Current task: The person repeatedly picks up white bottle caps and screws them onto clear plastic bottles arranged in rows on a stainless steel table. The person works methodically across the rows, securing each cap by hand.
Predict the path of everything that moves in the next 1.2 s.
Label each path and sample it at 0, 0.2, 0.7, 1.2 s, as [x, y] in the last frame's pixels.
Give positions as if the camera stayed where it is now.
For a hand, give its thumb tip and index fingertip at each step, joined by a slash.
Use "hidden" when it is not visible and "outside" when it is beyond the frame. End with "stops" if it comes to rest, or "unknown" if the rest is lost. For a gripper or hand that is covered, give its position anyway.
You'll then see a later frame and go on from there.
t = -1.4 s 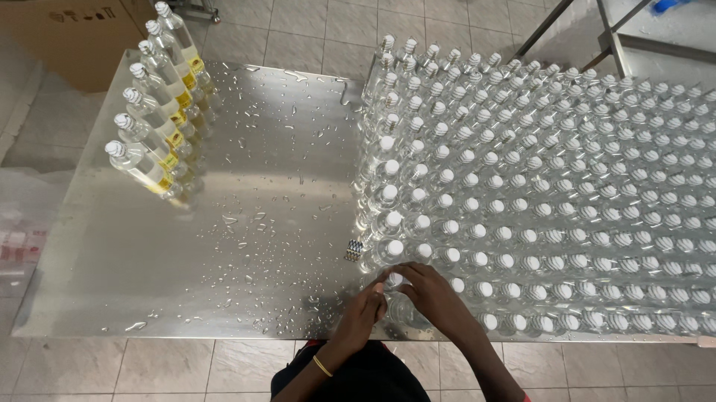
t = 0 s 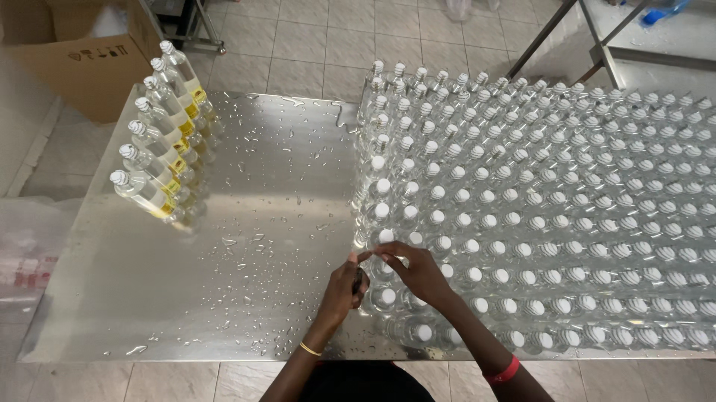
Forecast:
left hand: [352, 254]/[372, 257] [361, 261]/[377, 291] [378, 269]/[381, 291] [367, 270]/[370, 296]
right hand: [381, 257]/[374, 250] [389, 263]/[380, 256] [391, 274]/[382, 254] [391, 274]/[377, 264]

